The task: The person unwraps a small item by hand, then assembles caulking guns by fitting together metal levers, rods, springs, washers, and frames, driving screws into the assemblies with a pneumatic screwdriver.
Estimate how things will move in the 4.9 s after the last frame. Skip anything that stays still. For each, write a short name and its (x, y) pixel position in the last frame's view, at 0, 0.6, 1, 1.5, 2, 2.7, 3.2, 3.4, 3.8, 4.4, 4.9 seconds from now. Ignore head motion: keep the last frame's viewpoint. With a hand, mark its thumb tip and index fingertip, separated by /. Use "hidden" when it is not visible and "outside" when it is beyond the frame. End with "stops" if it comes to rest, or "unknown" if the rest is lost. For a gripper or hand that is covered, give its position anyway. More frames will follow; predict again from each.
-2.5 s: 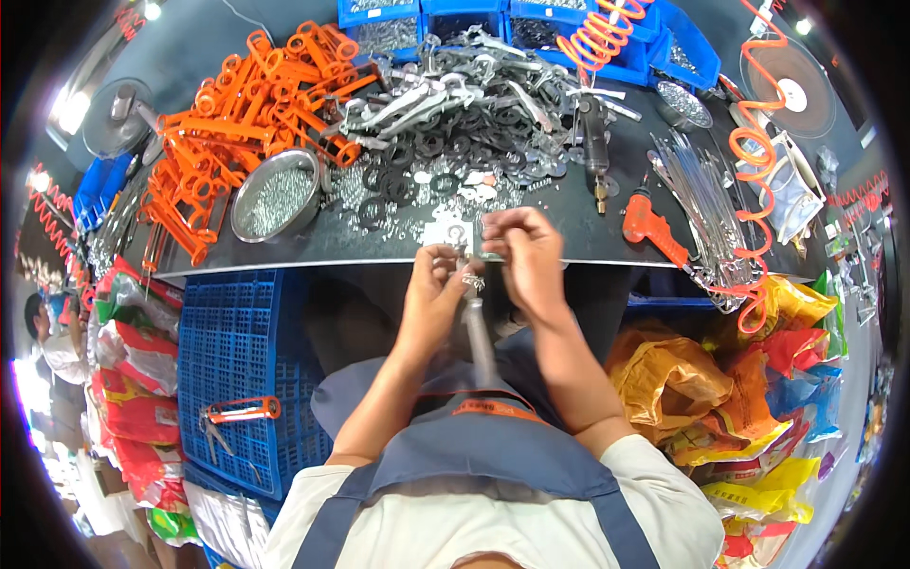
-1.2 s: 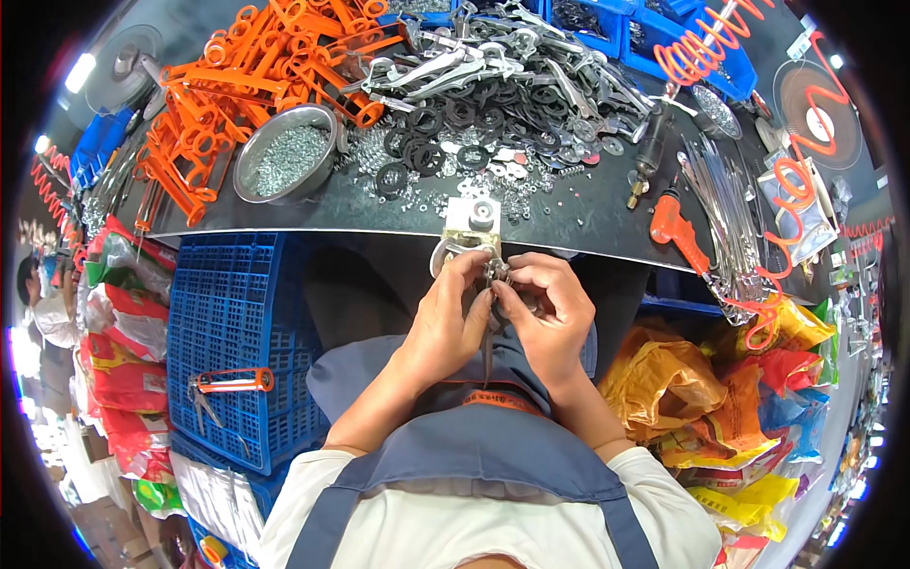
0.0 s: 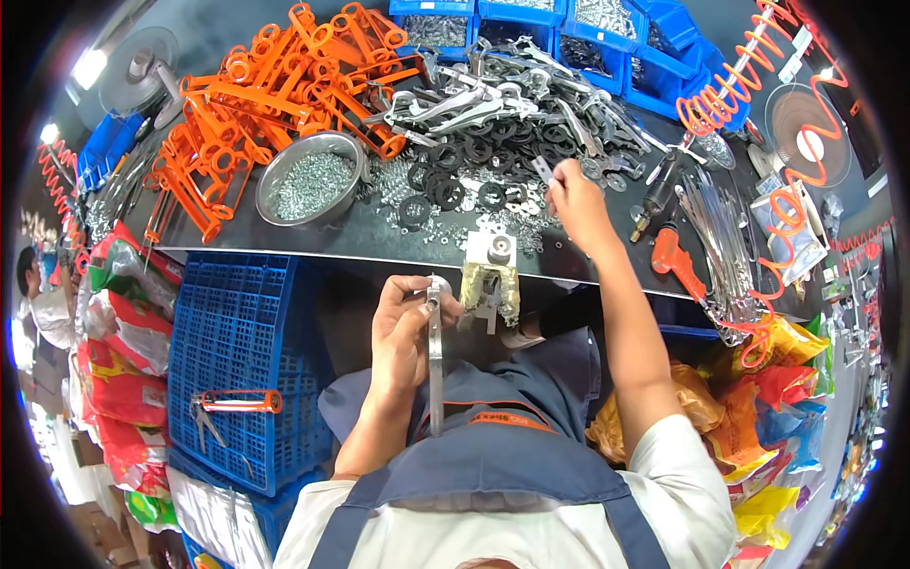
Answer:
silver caulking gun handle with lever: (435, 341) (465, 358) (436, 338) (442, 349) (410, 350) (414, 325) (464, 289) (477, 316) (429, 348) (445, 308) (468, 321)
small flat metal plate: (543, 169) (473, 311) (425, 278) (446, 294) (402, 292) (400, 279) hidden hidden hidden hidden hidden
long steel rod: hidden hidden hidden hidden (669, 274) (480, 309) (503, 299) (507, 308) (514, 324) (526, 350) (542, 356)
left hand: (427, 304)/(426, 282) (457, 315)/(457, 294) (431, 310)/(418, 258) (442, 312)/(448, 267) (413, 315)/(407, 266) (412, 301)/(384, 252) (481, 343)/(506, 302) (426, 367)/(429, 311) (465, 370)/(478, 313) (493, 308)/(500, 282) (505, 325)/(508, 319)
right hand: (548, 190)/(554, 190) (488, 346)/(479, 325) (528, 317)/(531, 285) (724, 271)/(729, 267) (658, 321)/(650, 322) (581, 353)/(551, 330) (497, 319)/(508, 290) (504, 327)/(521, 322) (510, 321)/(495, 312) (546, 231)/(544, 218) (539, 309)/(537, 283)

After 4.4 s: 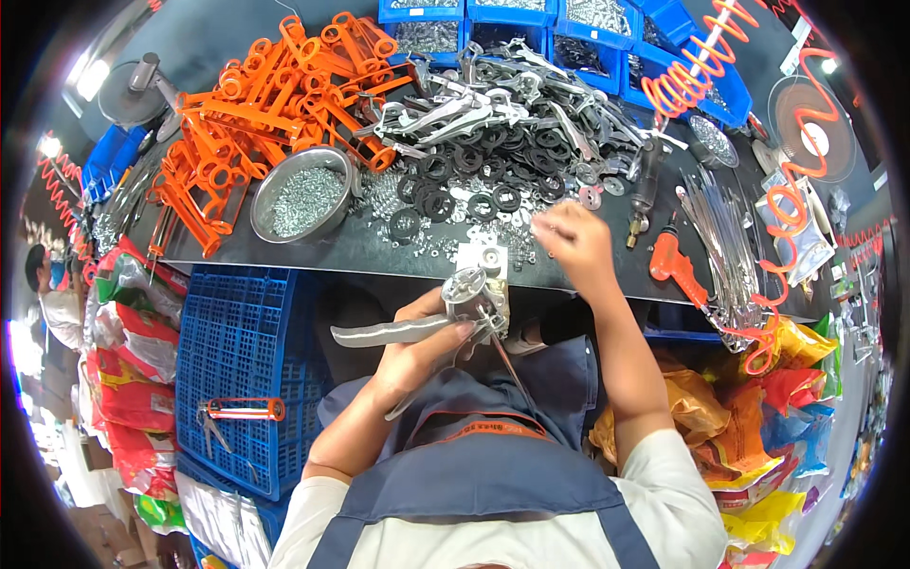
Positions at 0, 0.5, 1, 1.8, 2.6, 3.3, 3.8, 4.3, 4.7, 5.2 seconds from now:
silver caulking gun handle with lever: (427, 324) (453, 337) (474, 365) (483, 379) (451, 355) (401, 368) (473, 367) (485, 356) stops
long steel rod: (509, 366) (526, 372) (518, 384) (533, 394) hidden hidden hidden hidden hidden hidden
small metal spring: hidden (584, 221) (584, 221) (508, 296) (516, 352) (470, 348) hidden hidden hidden hidden
black ring washer: hidden hidden hidden hidden hidden hidden (509, 197) (516, 196) (483, 299) (482, 302)
left hand: (474, 324)/(484, 297) (487, 341)/(490, 334) (504, 370)/(504, 365) (517, 376)/(515, 368) (502, 354)/(504, 328) (436, 359)/(425, 289) (491, 335)/(486, 306) (503, 348)/(492, 299) (477, 317)/(470, 294) (478, 322)/(471, 299)
right hand: (534, 240)/(532, 228) (523, 324)/(521, 298) (565, 278)/(562, 265) (511, 313)/(500, 284) (519, 368)/(511, 356) (484, 371)/(470, 350) (539, 269)/(538, 260) (526, 204)/(527, 199) (501, 303)/(503, 310) (494, 296)/(506, 306)

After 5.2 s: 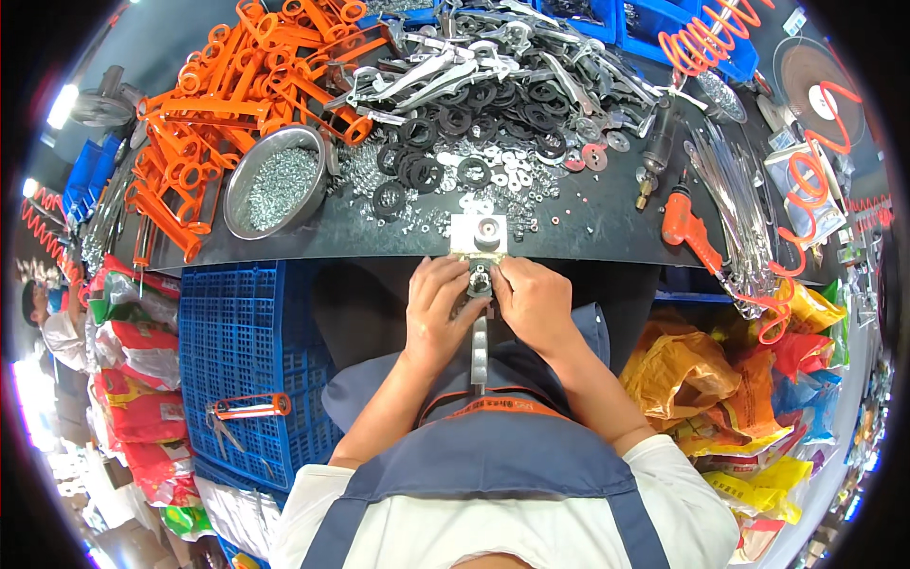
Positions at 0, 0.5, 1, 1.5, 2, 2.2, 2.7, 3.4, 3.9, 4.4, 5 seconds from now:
orange caulking gun frame: (210, 108) (210, 108) (210, 108) (210, 108) (227, 84) (279, 113) (445, 202) (433, 195) (438, 196) (445, 188) (436, 186)
round metal disc with holes: hidden hidden hidden hidden (601, 148) (602, 159) (528, 270) (486, 272) stops
left hand: (478, 299)/(468, 275) (465, 301)/(472, 286) (457, 317)/(483, 287) (315, 110)/(297, 118) (243, 66)/(249, 73) (297, 148)/(273, 79) (480, 291)/(469, 228) (479, 298)/(459, 253) (480, 303)/(474, 262) (285, 187)/(276, 175) (255, 161)/(260, 168)
right hand: (493, 270)/(508, 279) (489, 267)/(502, 270) (550, 154)/(564, 142) (576, 164)/(579, 154) (599, 152)/(602, 145) (599, 165)/(605, 160) (538, 272)/(541, 268) (502, 292)/(497, 286) (503, 307)/(500, 300) (503, 300)/(497, 294) (504, 293)/(497, 289)

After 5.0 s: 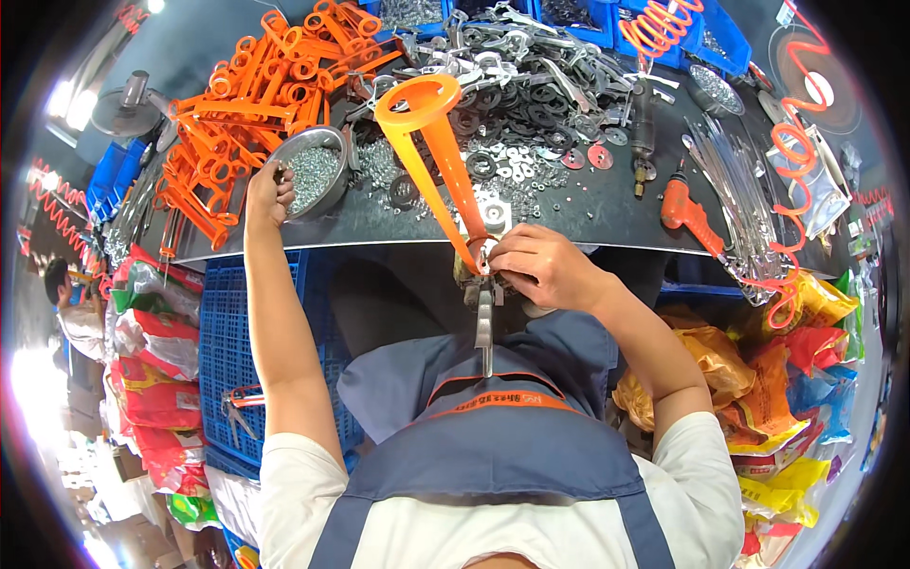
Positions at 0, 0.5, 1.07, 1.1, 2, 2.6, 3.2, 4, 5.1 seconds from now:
orange caulking gun frame: (441, 174) (426, 172) (426, 172) (426, 172) (426, 172) (427, 167) (498, 186) (466, 173) (466, 173)
small silver screws: (279, 174) (264, 181) (413, 298) (420, 300) (476, 309) hidden hidden hidden (461, 311)
orange pneumatic screwdriver: (682, 209) (682, 209) (715, 204) (725, 206) (605, 319) (610, 252) (544, 222) (619, 254) (583, 319)
left hand: (279, 161)/(283, 167) (254, 178)/(261, 173) (402, 293)/(412, 287) (412, 300)/(421, 294) (457, 298)/(465, 324) (494, 286)/(488, 274) (498, 288)/(497, 277) (417, 286)/(425, 274) (443, 299)/(457, 317)
right hand: (507, 274)/(500, 269) (642, 206)/(632, 186) (702, 218)/(705, 203) (712, 219)/(708, 204) (592, 361)/(567, 327) (597, 292)/(582, 254) (561, 258)/(538, 243) (614, 302)/(600, 266) (566, 360)/(550, 327)

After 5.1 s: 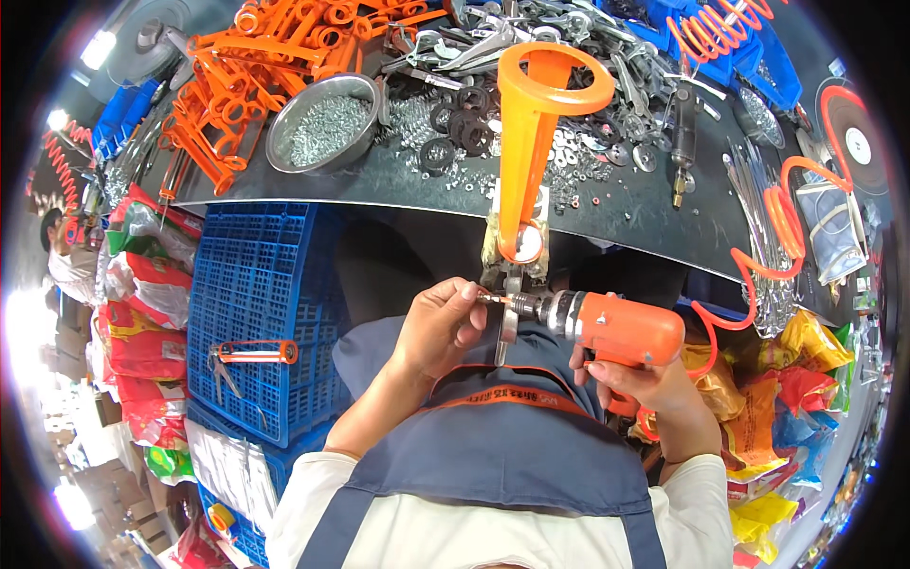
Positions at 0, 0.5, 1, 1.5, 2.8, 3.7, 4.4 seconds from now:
orange caulking gun frame: (532, 149) (532, 149) (540, 155) (534, 150) (472, 227) (608, 230) (624, 256)
orange pneumatic screwdriver: (621, 330) (645, 290) (571, 205) (569, 207) (653, 270) (563, 215) (608, 245)
left hand: (468, 280)/(480, 301) (500, 281)/(484, 249) (536, 269)/(514, 223) (538, 263)/(517, 225) (508, 302)/(525, 277) (520, 303)/(534, 280) (524, 300)/(537, 270)
right hand: (593, 368)/(581, 331) (621, 325)/(613, 278) (590, 253)/(578, 231) (590, 261)/(589, 255) (632, 307)/(618, 271) (601, 260)/(595, 247) (616, 251)/(594, 253)

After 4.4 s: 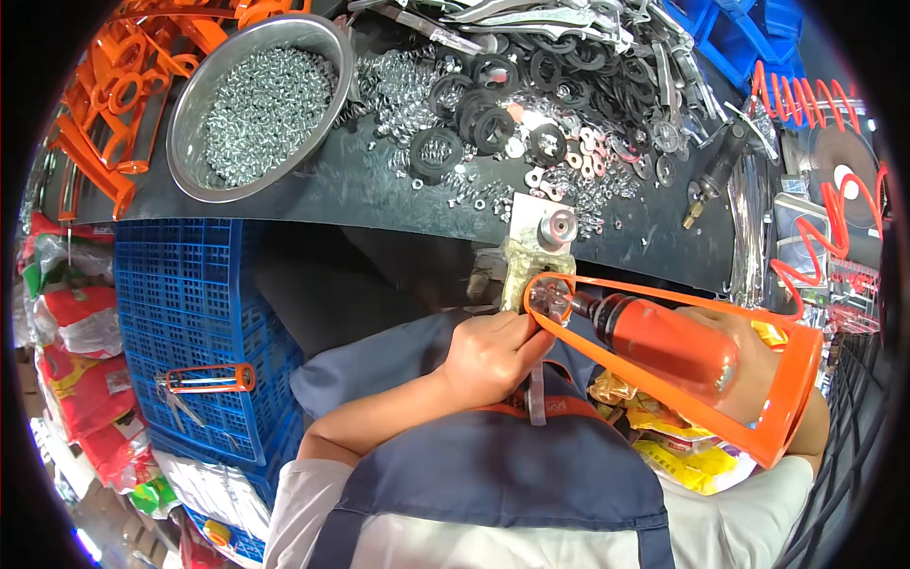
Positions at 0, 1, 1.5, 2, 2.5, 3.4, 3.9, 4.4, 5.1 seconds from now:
orange caulking gun frame: (675, 356) (675, 350) (662, 314) (555, 215) (413, 234) (344, 113) (376, 97) (387, 100) (387, 100)
round metal disc with holes: (549, 299) (551, 299) (543, 291) (536, 299) (540, 301) (439, 201) (446, 201) stops
orange pneumatic screwdriver: (665, 346) (656, 339) (642, 316) (635, 318) (729, 348) (721, 251) stops
left hand: (536, 340)/(557, 316) (536, 348)/(547, 335) (534, 335)/(548, 322) (514, 335)/(511, 289) (537, 331)/(542, 267) (446, 224)/(417, 183) (443, 233)/(414, 165) (510, 325)/(513, 314) (516, 325)/(516, 271)
right hand: (670, 350)/(631, 321) (651, 403)/(618, 325) (642, 387)/(604, 320) (663, 372)/(658, 360) (703, 394)/(699, 351) (675, 272)/(685, 250) (535, 320)/(551, 302) (535, 319)/(550, 308) (540, 317)/(553, 313)

